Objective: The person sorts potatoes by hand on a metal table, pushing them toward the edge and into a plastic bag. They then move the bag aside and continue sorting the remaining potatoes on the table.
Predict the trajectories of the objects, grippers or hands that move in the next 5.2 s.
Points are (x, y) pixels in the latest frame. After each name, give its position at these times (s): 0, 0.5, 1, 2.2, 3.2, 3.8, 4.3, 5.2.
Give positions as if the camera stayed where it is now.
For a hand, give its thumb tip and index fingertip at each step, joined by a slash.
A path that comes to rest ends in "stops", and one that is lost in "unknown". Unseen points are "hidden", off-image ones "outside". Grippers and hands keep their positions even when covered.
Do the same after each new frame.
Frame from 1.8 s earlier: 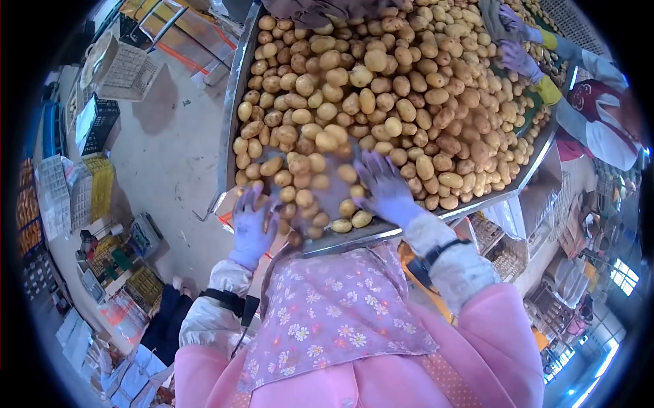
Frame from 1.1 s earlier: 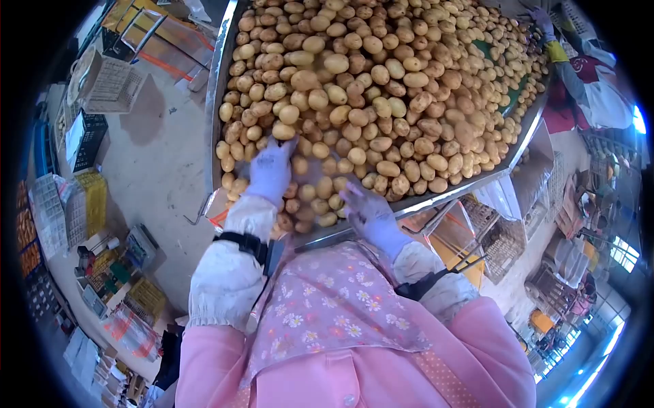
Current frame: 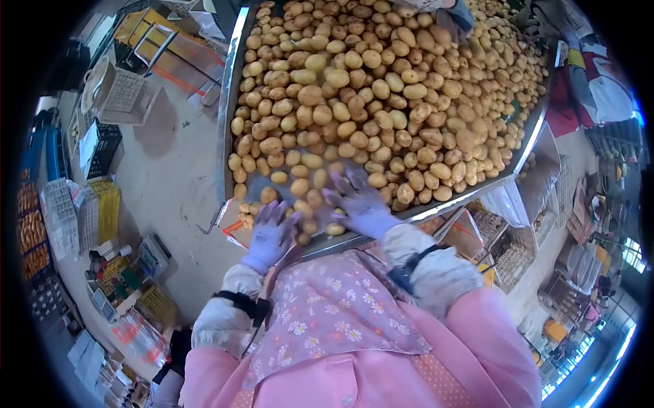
oval yellow potato: hidden hidden hidden hidden (310, 179) (298, 212) (520, 255) hidden
left hand: (293, 230)/(296, 210) (264, 172)/(263, 158) (329, 219)/(339, 200) (271, 140)/(263, 119) (303, 186)/(305, 169) (295, 208)/(300, 195) (334, 213)/(338, 197) (302, 195)/(302, 175)
right hand: (336, 202)/(334, 174) (354, 196)/(348, 183) (361, 205)/(360, 187) (305, 175)/(299, 146) (392, 227)/(388, 214) (379, 225)/(375, 211) (506, 251)/(521, 247) (310, 201)/(303, 172)

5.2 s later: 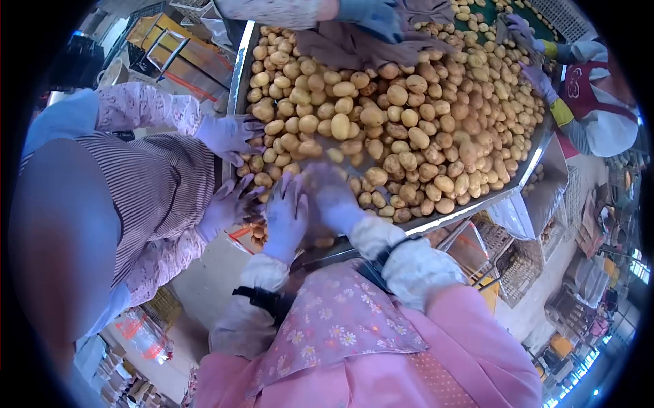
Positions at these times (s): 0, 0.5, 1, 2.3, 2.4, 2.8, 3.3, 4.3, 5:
clear plastic bag with orange stripes on a wire stand: hidden hidden hidden (262, 322) (262, 322) (262, 322) (271, 320) (276, 306) (277, 263)
left hand: (302, 205)/(302, 185) (317, 237)/(325, 221) (270, 215)/(260, 199) (336, 247)/(339, 229) (331, 254)/(332, 237) (290, 340)/(285, 336) (283, 345)/(287, 341) (308, 321)/(306, 321) (320, 270)/(322, 265)
right hand: (312, 210)/(306, 182) (356, 217)/(352, 196) (369, 182)/(366, 165) (334, 194)/(323, 174) (336, 215)/(328, 192) (286, 234)/(270, 218) stops

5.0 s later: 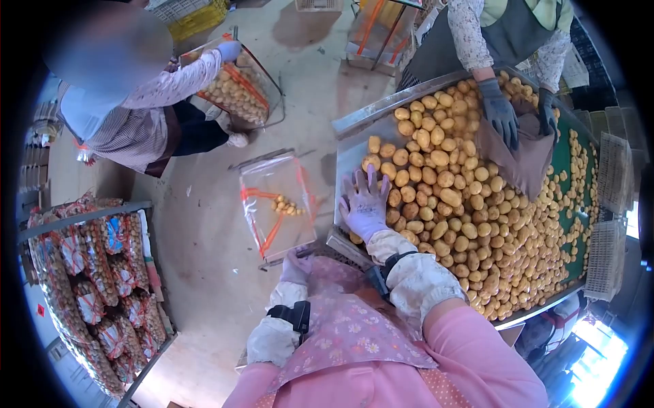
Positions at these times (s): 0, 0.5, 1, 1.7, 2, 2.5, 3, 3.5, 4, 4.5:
clear plastic bag with orange stripes on a wire stand: (277, 207) (299, 184) (296, 183) (312, 176) stops
small yellow potato: hidden hidden hidden hidden hidden hidden hidden (408, 203) (418, 276) hidden
left hand: (303, 249)/(308, 248) (318, 232)/(315, 227) (312, 236)/(309, 234) (383, 177)/(395, 160) (348, 219)/(365, 212) (366, 189)/(375, 182) (397, 209)/(402, 206) (392, 211)/(405, 211) (417, 275)/(424, 262) (388, 245)/(407, 231)
right hand: (342, 201)/(345, 178) (342, 202)/(347, 179) (364, 234)/(363, 213) (401, 249)/(411, 231) (405, 250)/(419, 229) (394, 266)/(409, 251) (423, 272)/(422, 267) (404, 233)/(414, 222) (414, 271)/(415, 262) (423, 270)/(437, 260)

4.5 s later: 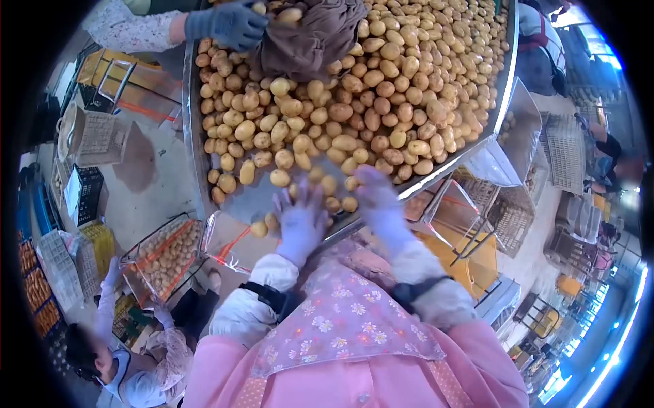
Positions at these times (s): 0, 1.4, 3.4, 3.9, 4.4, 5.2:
left hand: (322, 213)/(318, 187) (242, 178)/(238, 162) (254, 171)/(248, 149) (261, 200)/(258, 184) (247, 177)/(247, 162) (297, 161)/(297, 136)
right hand: (365, 190)/(359, 174) (330, 179)/(318, 157) (484, 197)/(492, 186) (317, 166)/(319, 133) (346, 220)/(341, 197) (342, 177)/(349, 149)

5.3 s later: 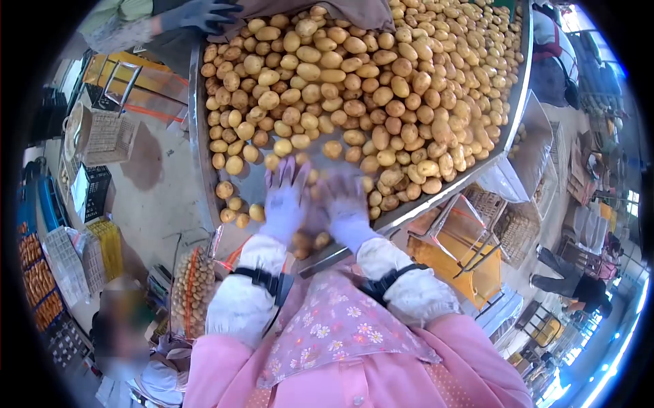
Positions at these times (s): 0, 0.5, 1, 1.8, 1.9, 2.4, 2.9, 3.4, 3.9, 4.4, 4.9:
small yellow potato: hidden hidden hidden hidden hidden hidden hidden (351, 216) (468, 239) hidden hidden
left hand: (301, 188)/(300, 164) (267, 164)/(265, 146) (327, 230)/(328, 207) (257, 220)/(250, 203) (275, 221)/(268, 205) (284, 215)/(285, 200) (247, 216)/(244, 202) (301, 153)/(308, 139) (318, 252)/(321, 229) (287, 209)/(279, 184) (292, 219)/(279, 194)
right hand: (327, 208)/(330, 181) (319, 180)/(308, 167) (410, 224)/(411, 209) (344, 232)/(335, 208) (358, 233)/(353, 210) (438, 234)/(442, 218) (291, 204)/(283, 193) (348, 237)/(340, 221) (461, 234)/(469, 220) (306, 178)/(293, 150) (346, 225)/(333, 204)

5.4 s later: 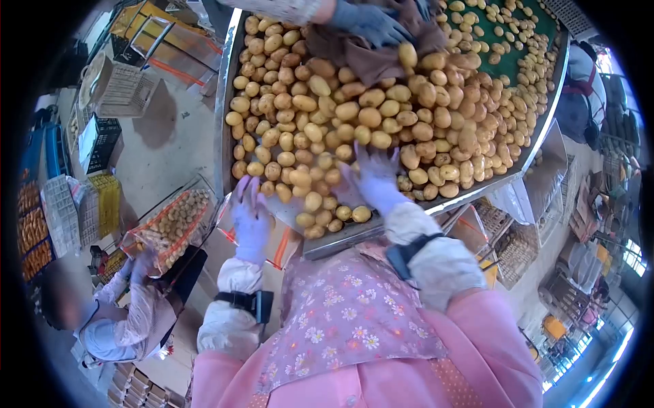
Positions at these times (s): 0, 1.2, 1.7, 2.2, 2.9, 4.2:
left hand: (266, 200)/(261, 179) (321, 191)/(321, 172) (366, 142)/(364, 123) (313, 198)/(315, 172) (273, 177)/(268, 160) (302, 164)/(297, 145)
right hand: (342, 175)/(353, 147) (375, 203)/(371, 187) (398, 184)/(392, 171) (526, 222)/(528, 217) (328, 147)/(321, 135) (415, 189)/(420, 169)

